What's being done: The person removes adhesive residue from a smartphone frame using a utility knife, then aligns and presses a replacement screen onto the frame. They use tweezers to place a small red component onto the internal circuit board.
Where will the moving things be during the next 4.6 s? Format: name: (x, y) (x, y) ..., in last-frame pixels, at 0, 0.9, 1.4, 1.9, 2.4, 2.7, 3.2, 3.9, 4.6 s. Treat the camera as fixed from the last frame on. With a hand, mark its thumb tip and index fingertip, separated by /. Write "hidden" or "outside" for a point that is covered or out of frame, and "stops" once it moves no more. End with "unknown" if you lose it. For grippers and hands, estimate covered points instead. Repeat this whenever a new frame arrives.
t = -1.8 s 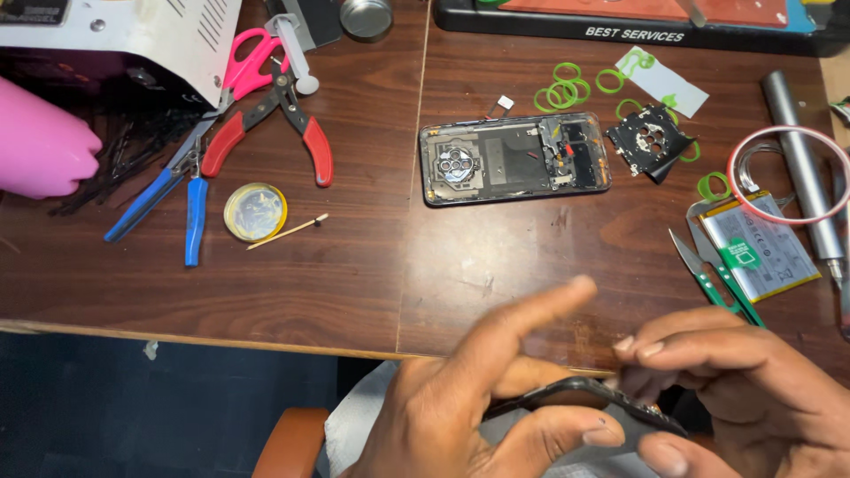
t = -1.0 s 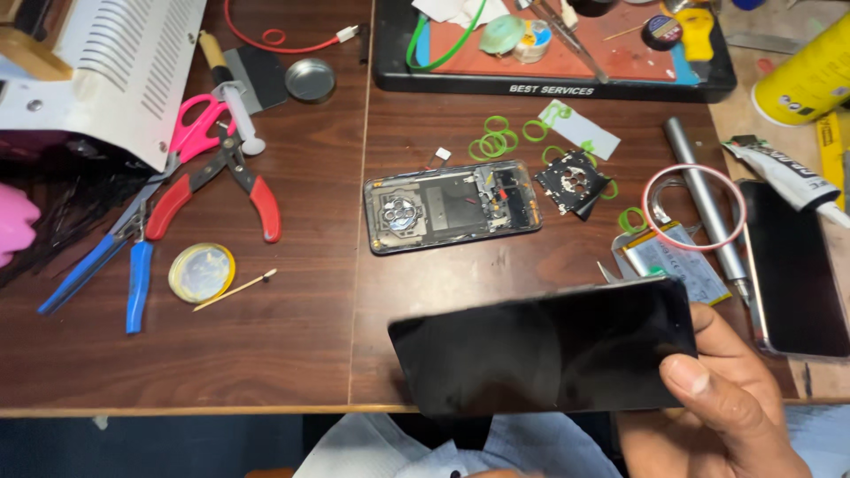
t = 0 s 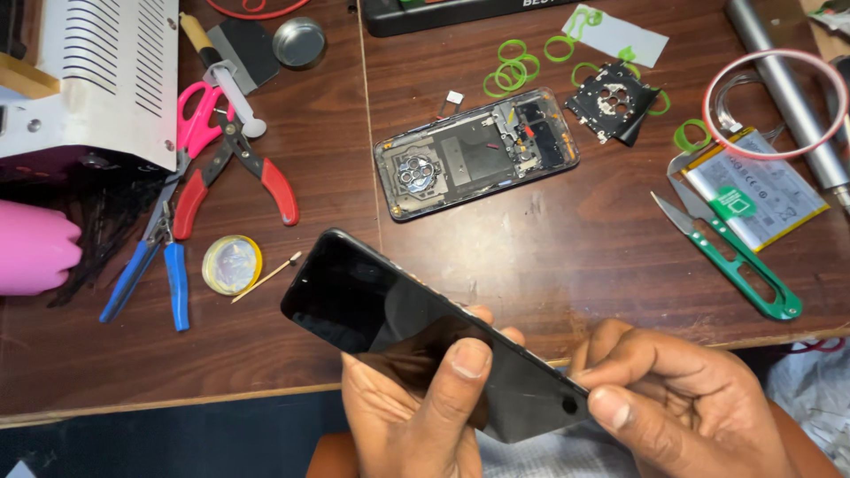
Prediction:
smartphone with black screen and exposed circuit board: (436, 339) (503, 366) (542, 383) (551, 392) (563, 397) (565, 395) (584, 396) (568, 402) (548, 417)
left hand: (473, 345)/(431, 305) (541, 378)/(500, 301) (587, 431)/(564, 286) (595, 456)/(574, 301) (602, 448)/(583, 298) (626, 467)/(587, 319) (605, 422)/(564, 311) (571, 378)/(559, 337) (576, 412)/(567, 361)
right hand: (607, 410)/(588, 407) (580, 364)/(599, 341) (617, 406)/(558, 228) (614, 355)/(568, 275) (616, 286)/(593, 284) (727, 263)/(664, 228) (683, 343)/(644, 315) (660, 342)/(643, 338) (612, 367)/(650, 369)

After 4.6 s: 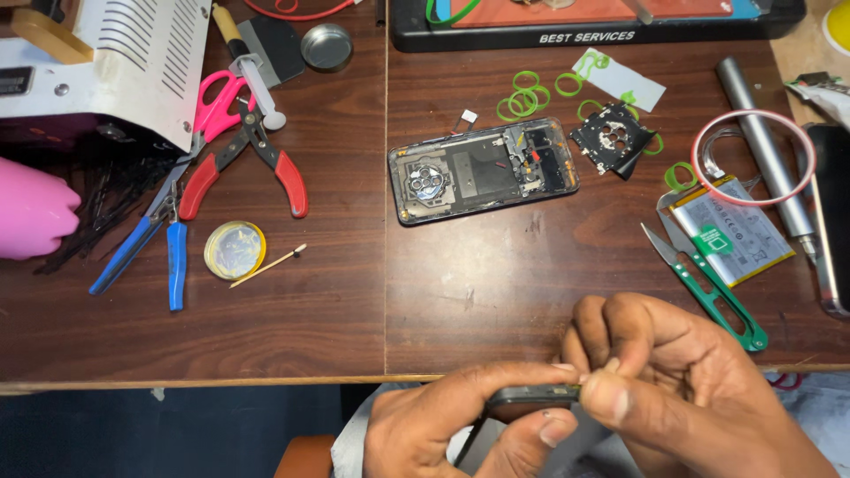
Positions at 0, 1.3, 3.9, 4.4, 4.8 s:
smartphone with black screen and exposed circuit board: (531, 428) (464, 334) hidden (529, 309) (530, 311)
left hand: (559, 422)/(553, 374) (382, 238)/(417, 219) (450, 319)/(472, 295) (448, 326)/(462, 304) (420, 348)/(450, 311)
right hand: (595, 383)/(630, 389) (583, 432)/(573, 373) (559, 261)/(555, 247) (554, 334)/(553, 313) (547, 353)/(543, 321)

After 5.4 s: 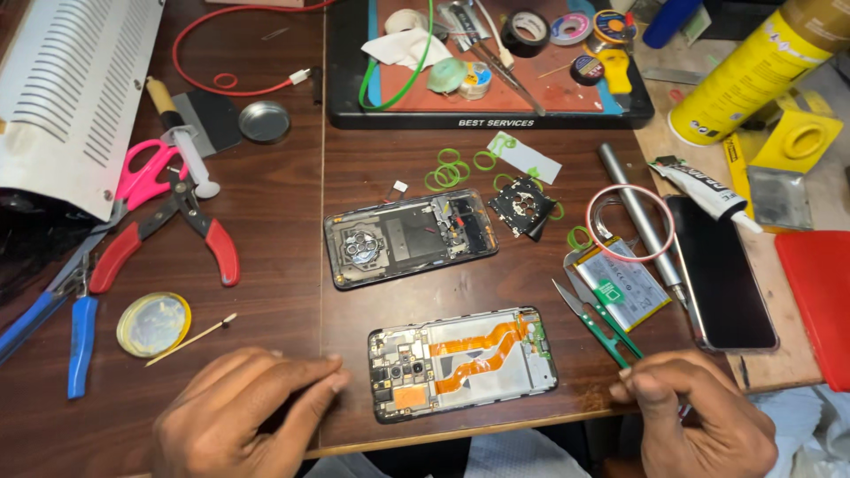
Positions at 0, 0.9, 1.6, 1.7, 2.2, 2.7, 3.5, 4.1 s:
small red component: (461, 220) (461, 220) (461, 220) (461, 220) (497, 259) (537, 303) (529, 318) (529, 318)
green thread snips: (600, 321) (600, 321) (600, 321) (600, 321) (600, 321) (600, 321) (600, 321) (580, 340)
left hand: (335, 369)/(331, 350) (496, 422)/(490, 318) (465, 437)/(453, 339) (459, 435)/(450, 339) (470, 435)/(466, 338) (465, 439)/(459, 340) (450, 428)/(439, 333) (440, 383)/(434, 322)
right hand: (623, 359)/(634, 365) (566, 333)/(563, 313) (542, 279)/(539, 261) (505, 235)/(503, 225) (475, 225)/(483, 220) (550, 315)/(561, 301) (723, 340)/(724, 316) (584, 377)/(598, 349)

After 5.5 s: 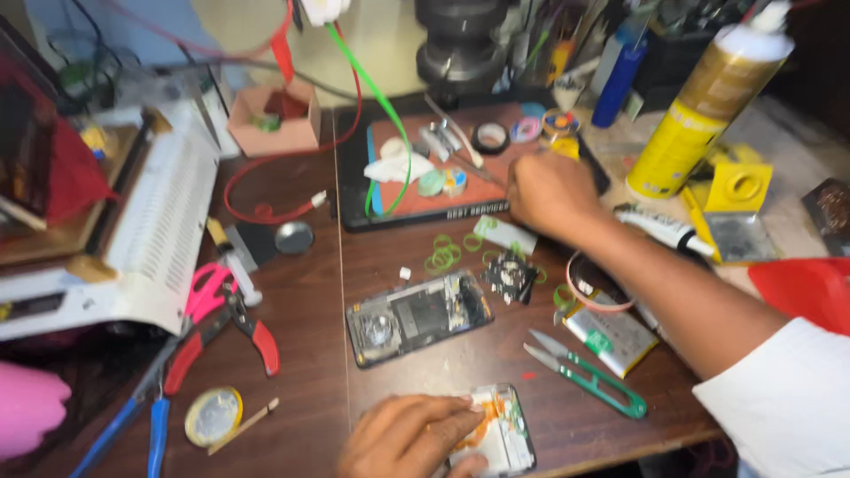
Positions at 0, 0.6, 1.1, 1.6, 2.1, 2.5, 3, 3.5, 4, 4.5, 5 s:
small red component: (530, 376) (530, 376) (530, 376) (530, 376) (530, 376) (530, 376) (530, 376) (530, 376) (534, 384) (562, 448) (526, 383)
metal tweezers: (481, 173) outside (659, 439) (659, 448) (655, 446) (657, 449) (655, 462) (676, 414) (658, 417) outside (679, 471)
left hand: (477, 453)/(459, 419) outside (514, 426)/(503, 388) (506, 413)/(507, 391) (506, 412)/(507, 389) (508, 413)/(506, 392) (497, 455)/(516, 421) (496, 431)/(495, 404) (492, 427)/(488, 401) (548, 434)/(534, 402) (544, 436)/(535, 420)
right hand: (507, 181)/(516, 186) outside (642, 456)/(635, 429) (641, 457)/(634, 439) (644, 455)/(637, 440) (645, 461)/(634, 443) outside/(638, 463) (672, 447)/(682, 433) (646, 443)/(647, 426) outside outside/(728, 470)

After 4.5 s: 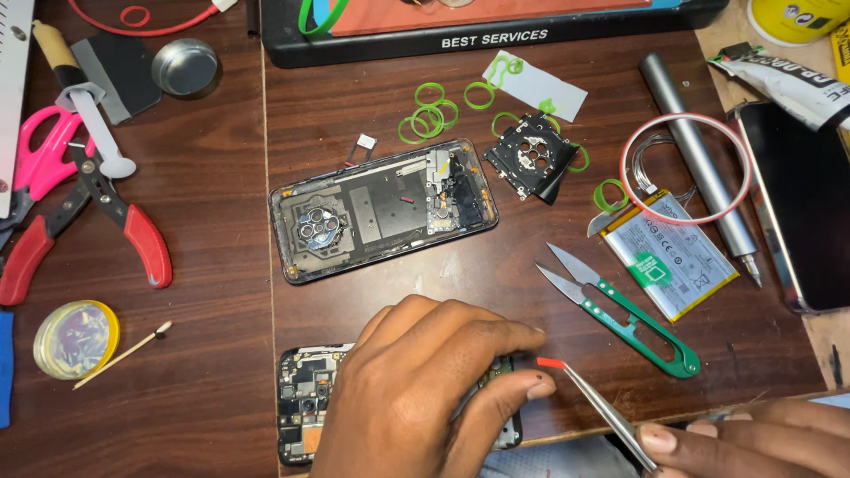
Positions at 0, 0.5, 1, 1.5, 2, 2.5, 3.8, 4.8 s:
small red component: (550, 362) (540, 380) (552, 386) (546, 385) (546, 386) (519, 349) (514, 335) (505, 342)
metal tweezers: (616, 422) (700, 423) (707, 424) (701, 438) (695, 439) (682, 402) (578, 374) (599, 367)
left hand: (545, 384)/(533, 342) (540, 389)/(531, 370) (549, 399)/(535, 376) (545, 395)/(532, 375) (546, 395)/(534, 376) (494, 353)/(481, 336) (495, 340)/(481, 334) (499, 346)/(496, 342)
right hand: outside/(666, 427) (706, 445)/(746, 412) (711, 436)/(735, 401) (709, 457)/(716, 421) (699, 443)/(671, 400) (633, 398)/(642, 381) (609, 412)/(609, 402) (618, 416)/(613, 388)

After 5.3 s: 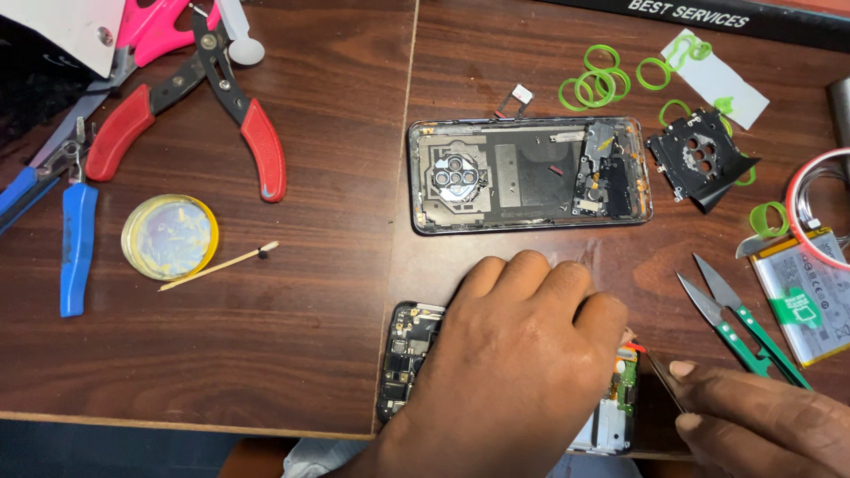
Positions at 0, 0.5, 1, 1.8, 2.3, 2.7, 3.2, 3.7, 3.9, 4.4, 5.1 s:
small red component: (635, 347) (628, 347) (612, 342) (616, 342) (615, 344) (615, 343) (608, 345) (601, 348) (600, 348) (592, 350) (584, 356)
metal tweezers: (672, 386) (676, 383) (664, 411) (747, 417) (730, 427) (730, 429) (698, 434) (731, 431) (741, 419) (737, 427) (699, 441)
left hand: (593, 346)/(589, 337) (588, 344)/(586, 335) (579, 341)/(576, 339) (578, 338)/(576, 334) (580, 337)/(580, 333) (575, 337)/(577, 338) (573, 342)/(577, 336) (588, 344)/(585, 331) (593, 348)/(589, 331) stops
right hand: (686, 422)/(692, 407) (693, 407)/(697, 408) (672, 425)/(673, 416) (703, 413)/(702, 391) (726, 446)/(712, 408) (702, 417)/(705, 404) (700, 448)/(677, 417) (682, 420)/(665, 382) (703, 402)/(712, 398) (691, 398)/(705, 389) (688, 460)/(685, 418)

